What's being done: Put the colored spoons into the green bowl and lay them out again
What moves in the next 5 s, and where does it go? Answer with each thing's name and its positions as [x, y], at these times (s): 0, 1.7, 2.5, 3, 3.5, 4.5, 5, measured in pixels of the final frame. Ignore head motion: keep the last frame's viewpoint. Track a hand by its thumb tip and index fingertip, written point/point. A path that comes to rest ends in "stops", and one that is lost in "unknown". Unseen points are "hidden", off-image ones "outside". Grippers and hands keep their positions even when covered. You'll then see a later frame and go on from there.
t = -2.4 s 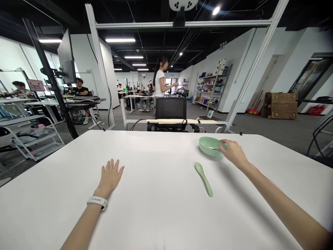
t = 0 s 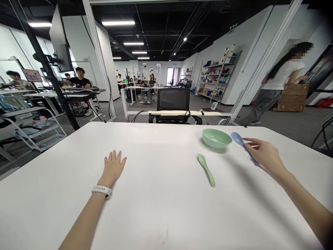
green plastic spoon: [207, 169] [207, 169] [236, 151] [259, 163] [261, 164] [275, 171] [275, 171]
blue plastic spoon: [245, 147] [238, 169] stops
pink plastic spoon: hidden hidden [238, 157] [267, 166] [271, 166] [202, 164] [202, 164]

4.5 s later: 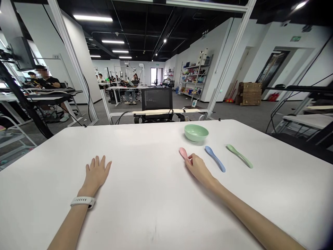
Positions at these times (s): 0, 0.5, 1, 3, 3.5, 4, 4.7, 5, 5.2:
green plastic spoon: [239, 155] [239, 155] [239, 155] [235, 151] [234, 149] [234, 151] [238, 154] stops
right hand: [184, 156]/[189, 163] [184, 156]/[189, 163] [209, 143]/[206, 142] [235, 149]/[232, 150] [233, 149]/[229, 147] [236, 152]/[234, 154] [216, 152]/[210, 151] stops

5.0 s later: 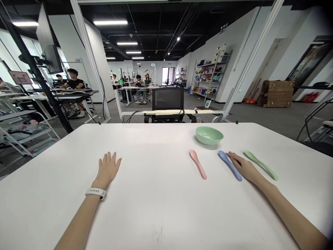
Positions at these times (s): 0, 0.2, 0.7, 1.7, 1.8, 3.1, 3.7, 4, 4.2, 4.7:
green plastic spoon: [261, 164] [261, 164] [261, 164] [261, 164] [261, 164] [261, 164] [261, 164] [261, 164] [249, 158] [228, 163]
blue plastic spoon: [230, 165] [230, 165] [228, 163] [213, 138] [215, 138] [213, 137] [255, 143] [259, 157] [255, 156] [229, 157]
right hand: [231, 159]/[224, 157] [232, 158]/[225, 156] [223, 159]/[225, 156] [218, 130]/[217, 128] [223, 129]/[221, 128] [213, 136]/[211, 137] [245, 146]/[250, 149] [254, 161]/[256, 166] [254, 160]/[254, 164] [227, 162]/[233, 166]

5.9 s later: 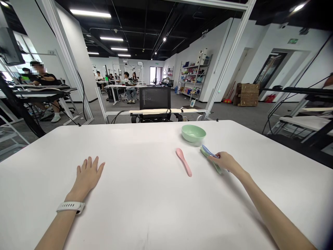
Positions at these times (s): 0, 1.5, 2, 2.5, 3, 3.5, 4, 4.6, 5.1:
blue plastic spoon: [212, 153] [223, 149] [231, 154] [230, 154] [230, 154] [230, 154] [230, 154] [230, 154] [231, 157]
right hand: [207, 157]/[215, 161] [221, 150]/[223, 152] [231, 155]/[231, 158] [231, 154]/[231, 155] [233, 154]/[231, 156] [233, 154]/[231, 155] [233, 155]/[231, 155] [233, 153]/[231, 154] [211, 152]/[205, 150]

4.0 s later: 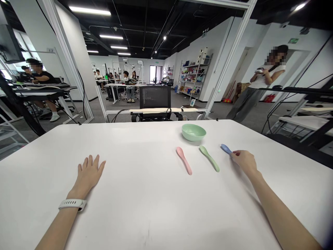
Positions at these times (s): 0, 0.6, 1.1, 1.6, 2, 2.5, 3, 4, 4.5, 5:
blue plastic spoon: [230, 153] [230, 153] [231, 156] [231, 156] [231, 156] [231, 156] [231, 154] [197, 134] [201, 135] [201, 135]
right hand: [232, 154]/[230, 154] [232, 151]/[231, 153] [211, 151]/[205, 149] [210, 152]/[205, 151] [210, 152]/[205, 151] [221, 147]/[218, 144] [233, 156]/[230, 156] [200, 131]/[197, 133] [221, 145]/[216, 144] [220, 152]/[213, 152]

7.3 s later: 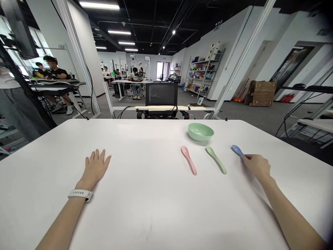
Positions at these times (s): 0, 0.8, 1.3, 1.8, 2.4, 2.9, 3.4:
green plastic spoon: [216, 159] [214, 156] [191, 156] [211, 154] [213, 157] [214, 157] [190, 153]
pink plastic spoon: [189, 160] [189, 160] [191, 166] [213, 158] [216, 162] stops
right hand: [244, 156]/[241, 157] [210, 156]/[215, 158] [187, 160]/[191, 163] [209, 157]/[214, 160] [217, 165]/[217, 165] [213, 161]/[218, 161] [191, 155]/[192, 158]

